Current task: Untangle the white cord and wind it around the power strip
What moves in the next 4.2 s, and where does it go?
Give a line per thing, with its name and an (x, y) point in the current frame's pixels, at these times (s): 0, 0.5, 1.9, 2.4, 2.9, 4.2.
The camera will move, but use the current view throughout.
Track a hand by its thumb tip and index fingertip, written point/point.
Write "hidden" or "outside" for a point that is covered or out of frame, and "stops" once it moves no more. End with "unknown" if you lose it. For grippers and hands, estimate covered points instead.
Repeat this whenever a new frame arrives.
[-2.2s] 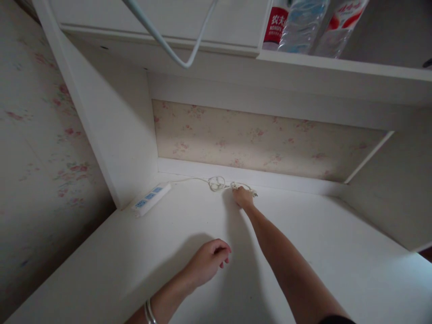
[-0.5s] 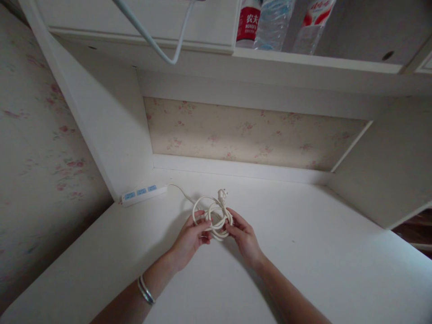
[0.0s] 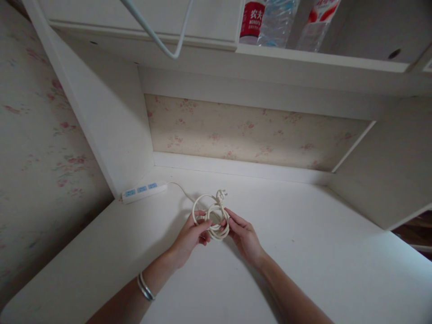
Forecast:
white power strip cord with plug: (213, 218) (213, 216) (213, 214) (214, 217) (216, 217) (221, 223)
left hand: (212, 221)/(208, 214) (207, 217)/(200, 211) (221, 232)/(223, 231) (214, 226)/(214, 226) (207, 223)/(209, 223) (209, 223)/(211, 220)
right hand: (232, 219)/(225, 209) (229, 221)/(224, 210) (226, 222)/(230, 216) (237, 214)/(240, 221) (242, 209)/(235, 206) (240, 214)/(235, 213)

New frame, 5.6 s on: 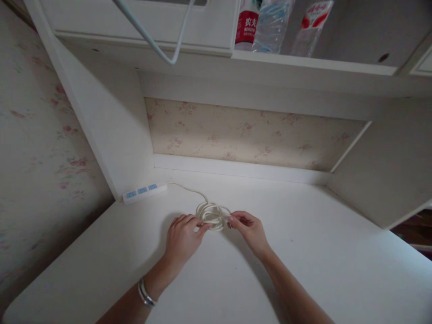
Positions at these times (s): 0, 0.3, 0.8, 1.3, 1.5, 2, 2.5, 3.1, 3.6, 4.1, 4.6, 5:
left hand: (209, 224)/(202, 229) (209, 224)/(207, 226) (210, 223)/(214, 226) (211, 221)/(209, 234) (210, 218)/(207, 233) (212, 219)/(208, 237) (215, 222)/(210, 240) (213, 224)/(214, 235) (216, 222)/(217, 229) (207, 223)/(210, 218) (190, 214)/(197, 206) (191, 214)/(199, 208)
right hand: (231, 219)/(230, 218) (230, 220)/(230, 218) (227, 223)/(226, 220) (230, 222)/(232, 211) (226, 225)/(229, 218) (227, 220)/(225, 216) (222, 228)/(218, 218) (220, 231)/(214, 226) (232, 215)/(230, 217) (238, 213)/(235, 212) (228, 224)/(225, 225) (220, 236)/(219, 236)

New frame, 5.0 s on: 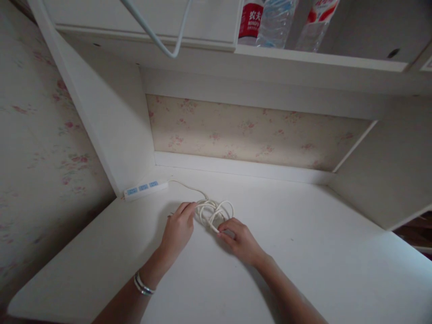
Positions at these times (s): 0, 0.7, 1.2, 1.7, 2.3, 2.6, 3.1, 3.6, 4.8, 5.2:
white power strip cord with plug: (213, 214) (213, 215) (214, 218) (213, 218) (218, 217) (219, 217) (224, 219) (224, 213) (218, 216) (217, 217)
left hand: (192, 212)/(199, 206) (203, 219)/(208, 216) (206, 222)/(212, 216) (203, 222)/(212, 215) (213, 207)/(219, 204) (230, 192)/(234, 195) (233, 197)/(237, 197) (231, 212)/(233, 213) (217, 208)/(215, 213) (215, 206)/(214, 210)
right hand: (221, 234)/(219, 234) (229, 216)/(228, 216) (230, 218)/(226, 216) (229, 216)/(223, 220) (229, 220)/(223, 219) (236, 214)/(230, 215) (237, 212)/(235, 218) (237, 212)/(236, 212) (227, 225)/(225, 225) (225, 222)/(226, 214)

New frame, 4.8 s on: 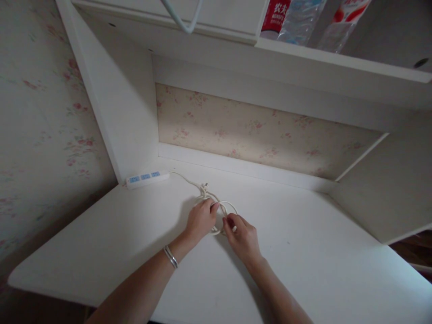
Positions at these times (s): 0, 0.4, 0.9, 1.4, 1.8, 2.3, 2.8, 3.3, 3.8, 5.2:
left hand: (218, 204)/(215, 209) (216, 201)/(214, 206) (216, 203)/(215, 207) (214, 200)/(213, 205) (212, 197)/(212, 203) (214, 198)/(213, 206) (212, 197)/(211, 205) (213, 194)/(212, 203) (215, 197)/(215, 204) (211, 192)/(211, 199)
right hand: (226, 221)/(225, 221) (225, 218)/(226, 211) (226, 217)/(222, 216) (231, 214)/(224, 222) (229, 221)/(225, 234) (236, 213)/(226, 220) (255, 209)/(250, 214) (257, 203)/(253, 203) (242, 210)/(239, 215) (243, 214)/(241, 227)

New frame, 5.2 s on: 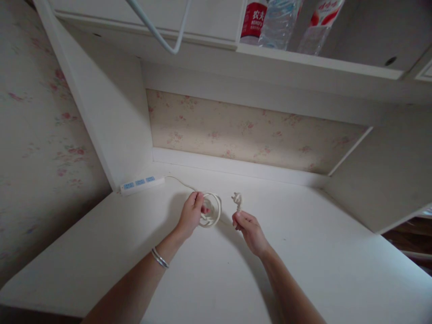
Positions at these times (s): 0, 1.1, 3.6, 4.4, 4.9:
white power strip cord with plug: (211, 210) (219, 218) (233, 222) (233, 226) (230, 226)
left hand: (205, 194)/(206, 201) (220, 210)/(221, 216) (230, 232)/(231, 223) (236, 255)/(256, 268) (232, 258)/(249, 266)
right hand: (237, 213)/(236, 227) (230, 215)/(231, 228) (302, 204)/(293, 207) (291, 205)/(292, 209) unknown

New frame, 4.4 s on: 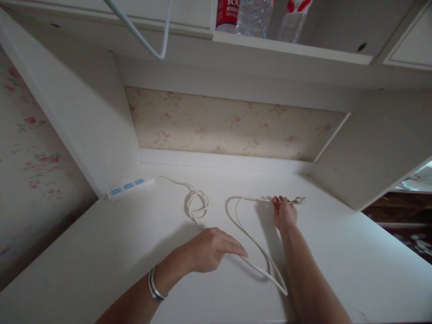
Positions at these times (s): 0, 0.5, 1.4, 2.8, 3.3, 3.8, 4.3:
white power strip cord with plug: (226, 221) (224, 221) (211, 212) (213, 193) (212, 190) (214, 196) (215, 199)
left hand: (229, 249)/(249, 258) (227, 251)/(244, 256) (199, 204)/(196, 198) (200, 197)/(199, 198) (201, 197)/(201, 201) (206, 203)/(207, 204) (206, 204)/(208, 204)

